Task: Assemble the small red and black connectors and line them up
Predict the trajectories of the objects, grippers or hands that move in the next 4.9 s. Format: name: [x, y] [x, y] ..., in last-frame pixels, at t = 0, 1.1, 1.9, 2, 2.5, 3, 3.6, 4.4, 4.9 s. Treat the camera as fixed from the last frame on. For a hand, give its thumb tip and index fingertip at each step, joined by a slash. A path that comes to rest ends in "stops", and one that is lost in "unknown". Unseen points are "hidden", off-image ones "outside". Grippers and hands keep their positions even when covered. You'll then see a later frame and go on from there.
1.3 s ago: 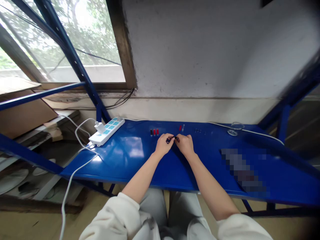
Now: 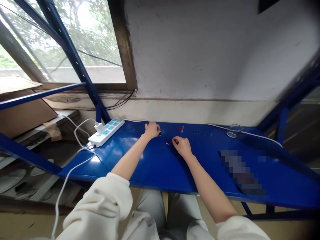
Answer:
red connector sleeve: [180, 129] [180, 129] [176, 133] [176, 134] [172, 136] [171, 134] [168, 133] [173, 129] [164, 132]
clear connector insert: [183, 129] [183, 129] [183, 129] [183, 129] [183, 129] [178, 128] [175, 132] hidden hidden
left hand: [160, 131]/[160, 131] [174, 131]/[178, 127] [178, 132]/[178, 132] [176, 134]/[177, 134] [169, 137]/[168, 137] [168, 136]/[167, 136] [166, 135]/[165, 134] [172, 128]/[173, 128] [163, 130]/[164, 130]
right hand: [174, 140]/[173, 141] [180, 139]/[180, 138] [181, 140]/[182, 135] [180, 139]/[181, 134] [177, 135]/[180, 132] [182, 130]/[182, 129] [180, 130]/[179, 132] stops

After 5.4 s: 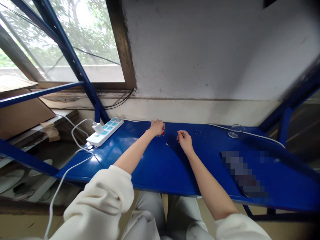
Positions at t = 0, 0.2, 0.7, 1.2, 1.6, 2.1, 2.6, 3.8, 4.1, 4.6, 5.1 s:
red connector sleeve: [163, 133] [163, 133] [163, 133] [163, 132] [163, 132] [166, 133] [169, 133] [169, 135] [166, 134] [172, 136] [178, 130]
clear connector insert: hidden hidden hidden hidden hidden hidden hidden [169, 132] [169, 137] [184, 129] [185, 129]
left hand: [163, 130]/[164, 131] [163, 131]/[164, 130] [166, 133]/[167, 134] [166, 138]/[168, 141] [164, 137]/[164, 136] [166, 137]/[162, 125] [166, 134]/[168, 132] [166, 133]/[167, 134] [169, 136]/[168, 136] [175, 138]/[174, 137] [179, 132]/[179, 131]
right hand: [179, 132]/[177, 132] [179, 132]/[177, 132] [180, 132]/[178, 134] [181, 132]/[179, 134] [181, 132]/[179, 134] [180, 132]/[178, 133] [178, 132]/[177, 134] [174, 132]/[174, 136] [170, 138]/[171, 139] [183, 133]/[183, 134] [183, 132]/[183, 133]

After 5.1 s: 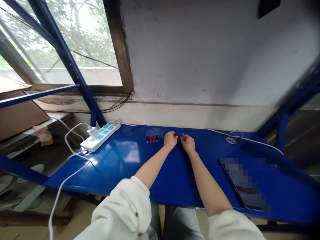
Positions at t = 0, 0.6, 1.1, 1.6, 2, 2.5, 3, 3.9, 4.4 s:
black connector: [157, 137] [157, 137] [157, 137] [157, 137] [157, 137] [160, 137] [169, 141] stops
left hand: [177, 137]/[177, 136] [177, 137]/[176, 137] [178, 137]/[176, 136] [173, 142]/[173, 141] [146, 136]/[150, 139] [151, 137]/[155, 141] [162, 140]/[162, 140] [165, 142]/[165, 142] [160, 139]/[161, 144]
right hand: [181, 137]/[181, 138] [181, 138]/[181, 138] [181, 138]/[180, 138] [181, 140]/[183, 140] [160, 144]/[161, 140] [159, 140]/[160, 139] [171, 142]/[169, 140] [173, 138]/[173, 147] [175, 138]/[174, 146]

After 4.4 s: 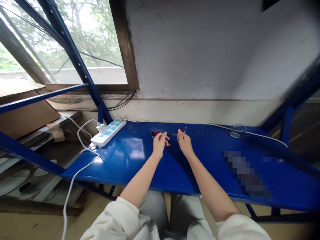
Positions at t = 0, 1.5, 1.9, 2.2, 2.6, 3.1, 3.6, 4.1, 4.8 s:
black connector: [177, 135] [182, 135] stops
red connector: [159, 133] [159, 133] [159, 133] [159, 133] [159, 133] [159, 133] [165, 134] [172, 135] [171, 135]
left hand: [166, 133]/[167, 138] [172, 140]/[174, 140] [173, 142]/[176, 143] [174, 142]/[177, 143] [174, 143]/[177, 143] [166, 140]/[163, 131] [163, 139]/[159, 130] [168, 135]/[168, 134] [166, 132]/[168, 138]
right hand: [180, 131]/[179, 140] [181, 138]/[184, 139] [182, 136]/[183, 137] [182, 135]/[183, 137] [182, 135]/[184, 136] [183, 135]/[185, 137] [182, 138]/[185, 141] [177, 132]/[175, 139] [177, 133]/[178, 140]

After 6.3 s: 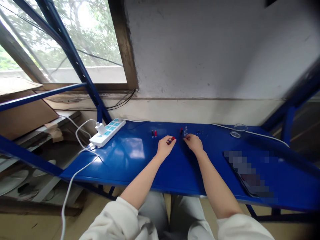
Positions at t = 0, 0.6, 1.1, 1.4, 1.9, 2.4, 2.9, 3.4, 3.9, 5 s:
red connector: [173, 139] [179, 133] stops
red connector: [155, 133] [155, 133] [155, 133] [155, 133] [155, 133] [155, 133] [162, 134] [171, 134] [169, 133] [163, 132]
left hand: [175, 140]/[175, 140] [180, 135]/[180, 135] [180, 138]/[180, 138] [180, 139]/[178, 137] [166, 140]/[166, 138] [161, 138]/[157, 128] [158, 135]/[159, 133] [167, 134]/[168, 133] [165, 132]/[165, 131] [165, 132]/[165, 133]
right hand: [185, 139]/[186, 139] [185, 139]/[186, 139] [185, 139]/[186, 139] [184, 139]/[186, 139] [187, 142]/[188, 142] [172, 146]/[174, 147] [172, 145]/[174, 147] [177, 132]/[176, 141] [174, 134]/[173, 134] [178, 142]/[179, 143]

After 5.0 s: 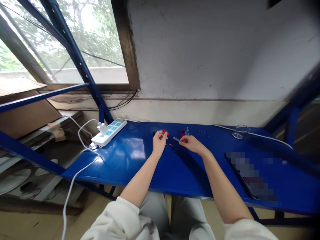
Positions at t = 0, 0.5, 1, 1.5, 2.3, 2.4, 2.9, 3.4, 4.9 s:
red connector: [164, 133] [181, 137] [182, 138] [182, 139] hidden hidden hidden hidden hidden
black connector: [154, 133] [154, 133] [154, 133] [159, 134] [167, 135] [170, 136] [169, 137] [166, 136] [165, 137]
left hand: [166, 133]/[166, 134] [182, 140]/[181, 140] [182, 142]/[181, 143] [163, 134]/[156, 124] [165, 133]/[166, 131] [168, 135]/[169, 132] [169, 134]/[169, 135] [167, 134]/[164, 141] [165, 132]/[165, 135]
right hand: [180, 143]/[180, 144] [187, 142]/[188, 143] [187, 143]/[188, 144] [187, 144]/[190, 145] [175, 138]/[173, 142] [176, 137]/[173, 142] [175, 138]/[173, 144] [173, 139]/[172, 146] [173, 142]/[172, 142]

